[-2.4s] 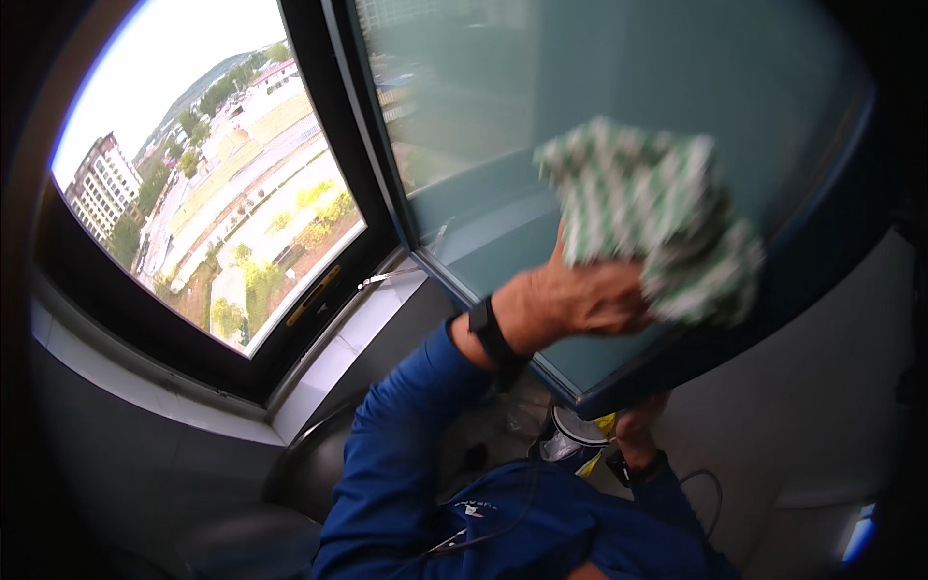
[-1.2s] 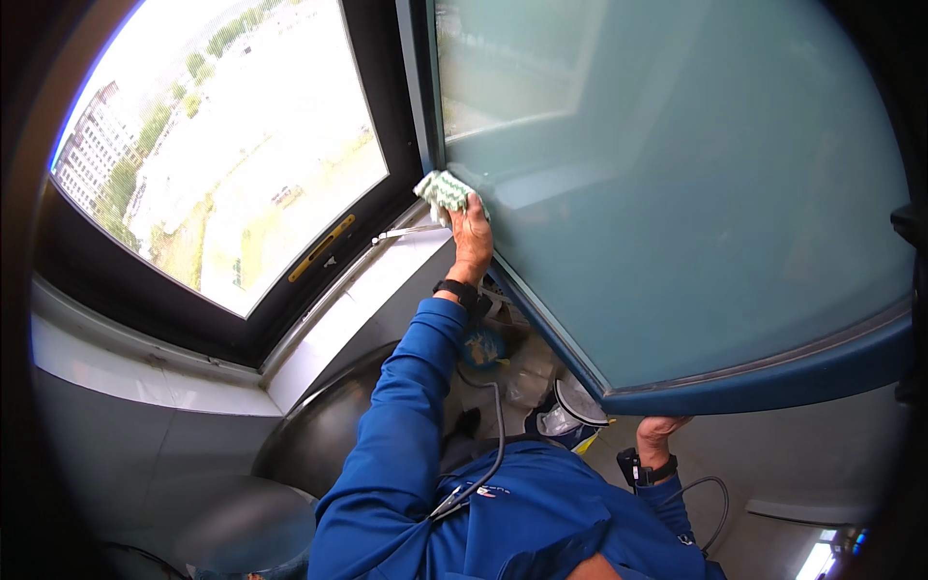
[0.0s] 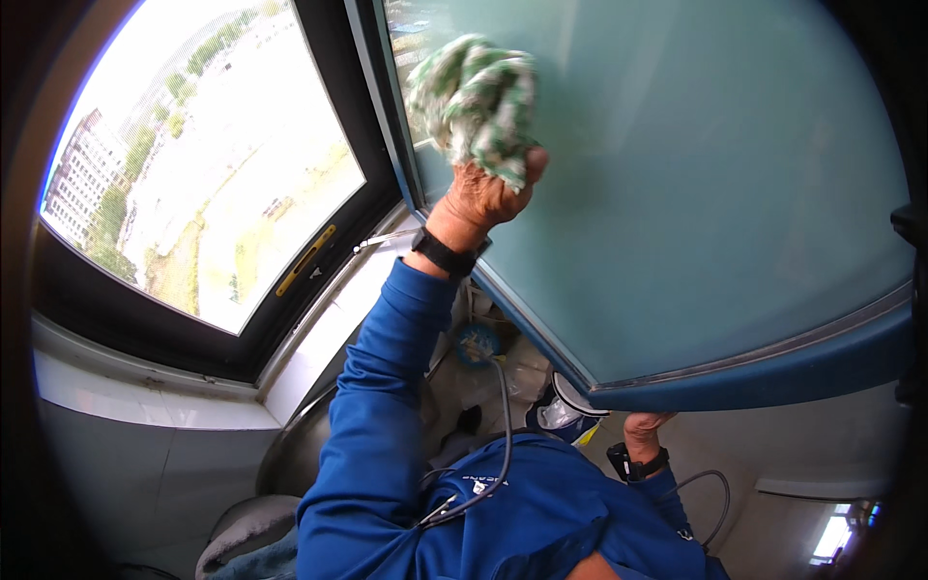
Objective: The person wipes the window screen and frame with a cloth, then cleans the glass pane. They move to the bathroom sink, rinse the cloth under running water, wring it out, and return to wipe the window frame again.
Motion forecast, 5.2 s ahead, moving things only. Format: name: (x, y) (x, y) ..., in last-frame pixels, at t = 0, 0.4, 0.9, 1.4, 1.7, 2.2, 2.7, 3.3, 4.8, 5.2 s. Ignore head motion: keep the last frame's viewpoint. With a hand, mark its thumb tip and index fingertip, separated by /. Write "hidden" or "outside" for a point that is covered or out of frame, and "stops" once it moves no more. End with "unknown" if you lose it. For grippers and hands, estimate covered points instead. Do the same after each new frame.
green and white checkered cloth: (476, 104) (497, 255) (499, 140) (521, 287) (553, 195) (609, 324) (570, 334) (526, 351) (542, 388) (604, 438)
dark-framed glass window sash: (645, 196) (638, 182) (633, 194) (630, 195) (641, 203) (647, 174) (631, 107) (579, 67) (523, 205) (523, 205)
left hand: (536, 157)/(520, 120) (539, 284)/(517, 238) (560, 200)/(552, 148) (567, 311)/(534, 271) (608, 308)/(607, 246) (605, 368)/(640, 350) (581, 349)/(595, 334) (543, 375)/(553, 354) (534, 390)/(543, 387) (597, 445)/(607, 428)
right hand: (648, 397)/(661, 371) (667, 391)/(668, 359) (656, 397)/(666, 366) (657, 392)/(666, 361) (659, 390)/(664, 360) (660, 389)/(665, 353) (656, 377)/(657, 349) (631, 378)/(644, 353) (593, 456)/(601, 449) (625, 458)/(623, 418)

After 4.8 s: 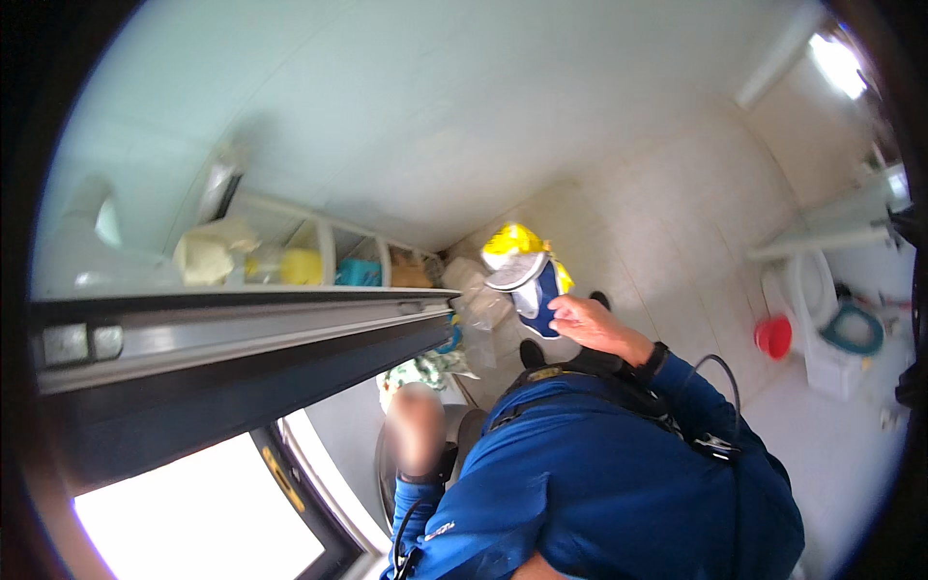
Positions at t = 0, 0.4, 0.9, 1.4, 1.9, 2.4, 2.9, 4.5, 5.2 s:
green and white checkered cloth: (420, 373) (501, 341) (473, 271) (460, 301) (622, 224) (695, 181) (760, 164) (850, 189) hidden
left hand: (419, 381)/(419, 372) (504, 353)/(490, 332) (477, 338)/(469, 325) (512, 339)/(508, 322) (629, 255)/(604, 209) (681, 187)/(686, 176) (754, 164)/(754, 168) (832, 168)/(832, 170) (783, 127)/(780, 130)
right hand: (551, 325)/(552, 310) (545, 323)/(507, 290) (480, 271)/(455, 270) (478, 302)/(472, 294) (630, 229)/(623, 222) (705, 188)/(706, 188) (775, 171)/(772, 172) (861, 214)/(863, 210) unknown

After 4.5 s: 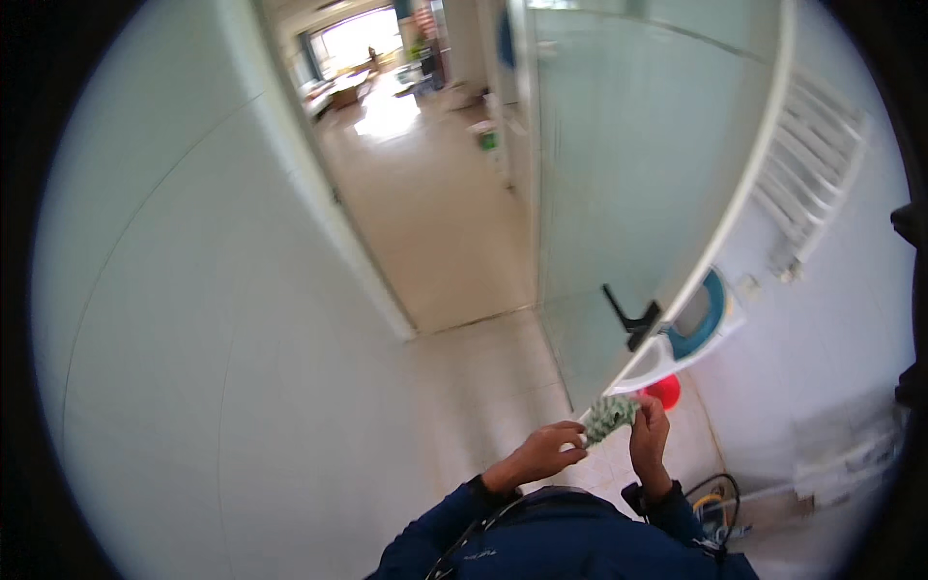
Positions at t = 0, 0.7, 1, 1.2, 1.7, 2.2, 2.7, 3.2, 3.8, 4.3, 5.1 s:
green and white checkered cloth: (609, 418) (713, 195) (722, 155) (739, 106) (715, 250) (553, 367) (474, 308) (476, 244) (474, 201) (465, 162) (491, 130)
left hand: (581, 453)/(580, 447) (494, 439)/(494, 435) (492, 434)/(495, 431) (495, 430)/(498, 425) (489, 430)/(489, 425) (519, 377)/(520, 358) (465, 311)/(469, 307) (462, 241)/(465, 244) (460, 189)/(464, 194) (451, 161)/(456, 164) (489, 121)/(496, 126)
right hand: (641, 406)/(637, 399) (730, 176)/(762, 161) (736, 103)/(789, 92) (748, 53)/(799, 47) (735, 218)/(763, 199) (554, 346)/(558, 338) (477, 305)/(481, 297) (489, 239)/(487, 244) (481, 201)/(481, 204) (471, 153)/(469, 157) (496, 131)/(500, 132)

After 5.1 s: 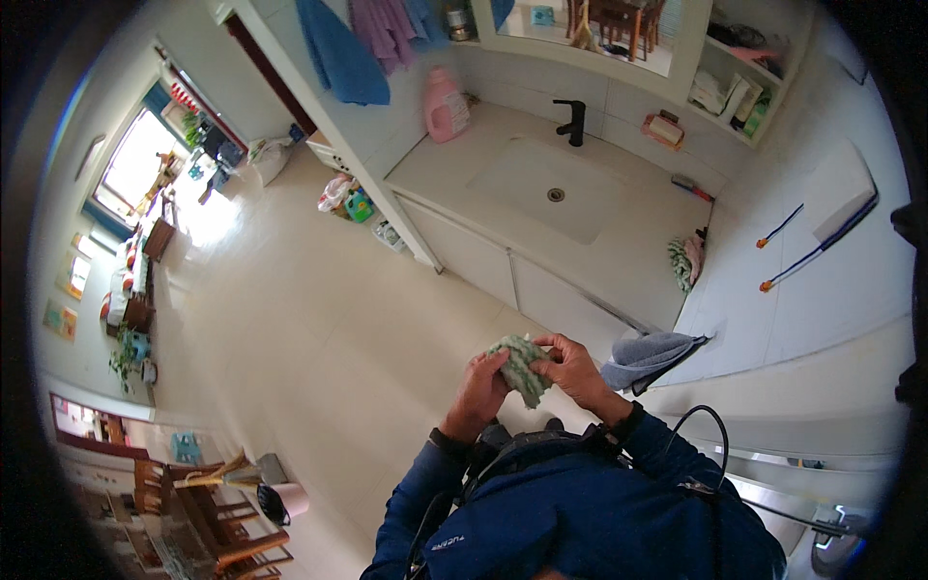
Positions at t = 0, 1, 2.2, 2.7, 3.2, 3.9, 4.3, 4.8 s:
green and white checkered cloth: (522, 367) (513, 215) (560, 175) (557, 171) (563, 174) (561, 169) (559, 174) (545, 169)
black faucet lever: (564, 129) (564, 129) (564, 129) (567, 116) (567, 103) stops
left hand: (499, 347)/(520, 346) (512, 207)/(522, 209) (553, 163)/(562, 164) (553, 160)/(562, 161) (559, 159)/(568, 161) (552, 158)/(563, 162) (555, 167)/(567, 170) (547, 160)/(557, 164)
right hand: (532, 362)/(530, 346) (534, 213)/(538, 208) (576, 117)/(574, 124) (570, 114)/(566, 118) (576, 115)/(573, 120) (547, 171)/(556, 170) (562, 165)/(569, 162) (544, 168)/(553, 163)

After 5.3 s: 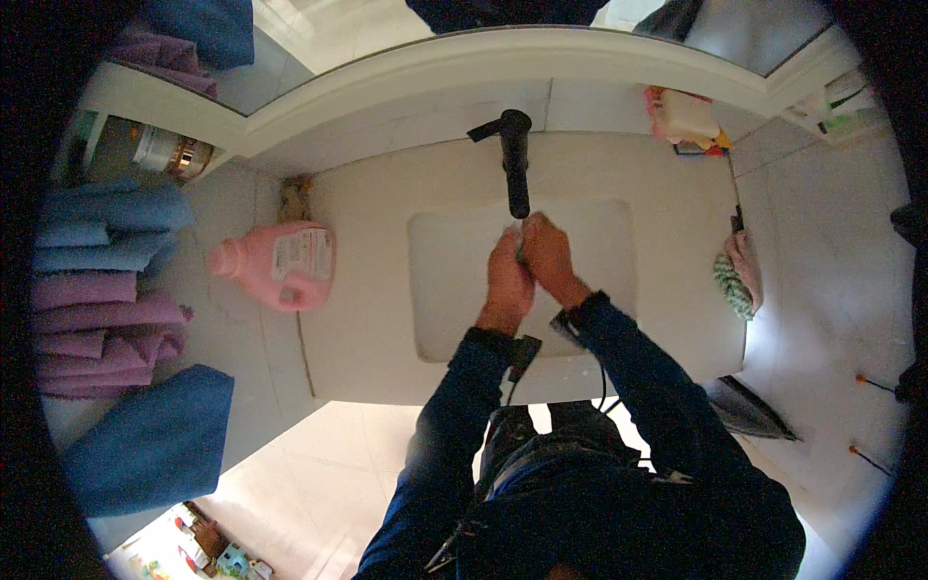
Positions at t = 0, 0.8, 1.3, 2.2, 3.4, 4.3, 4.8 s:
green and white checkered cloth: (521, 246) (514, 243) (517, 245) (498, 229) (499, 257) (504, 245) (505, 237)
left hand: (504, 230)/(520, 225) (495, 237)/(507, 230) (499, 239)/(512, 234) (481, 227)/(510, 220) (477, 230)/(506, 220) (483, 236)/(512, 227) (471, 229)/(501, 220)
right hand: (517, 228)/(523, 223) (524, 229)/(522, 230) (517, 233)/(516, 230) (496, 250)/(494, 224) (495, 247)/(496, 222) (496, 250)/(498, 241) (500, 247)/(499, 234)

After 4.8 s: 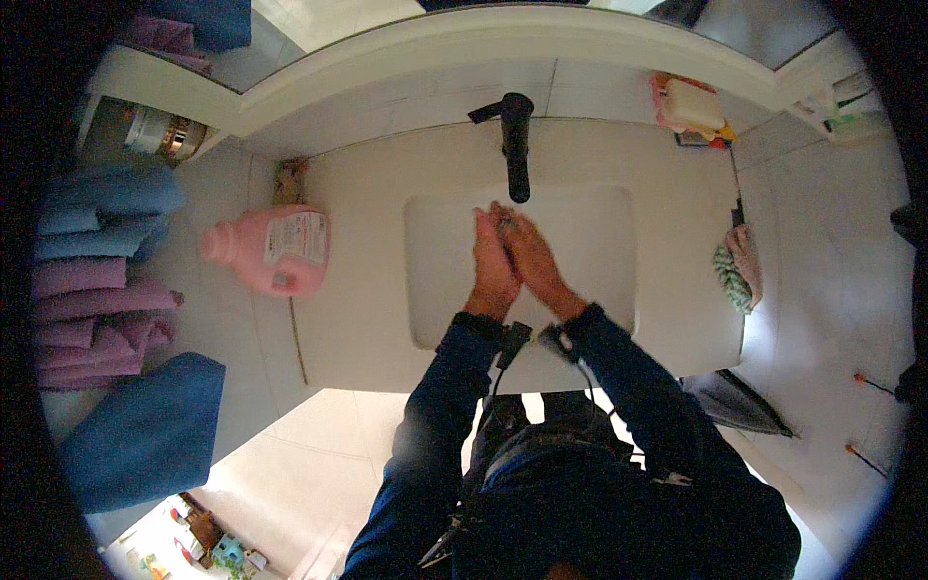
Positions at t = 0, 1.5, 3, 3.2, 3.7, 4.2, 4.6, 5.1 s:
green and white checkered cloth: (505, 222) hidden (518, 267) (543, 253) (549, 250) (528, 259) (547, 280) (580, 279)
left hand: (471, 213)/(500, 204) (487, 212)/(517, 205) (476, 249)/(511, 251) (461, 259)/(486, 258) (472, 282)/(484, 273) (539, 269)/(529, 245) (541, 270)/(554, 270) (562, 265)/(561, 251)
right hand: (499, 232)/(498, 218) (494, 231)/(504, 220) (512, 245)/(517, 236) (530, 232)/(532, 226) (532, 223)/(533, 228) (533, 260)/(521, 254) (557, 261)/(552, 266) (590, 267)/(597, 265)

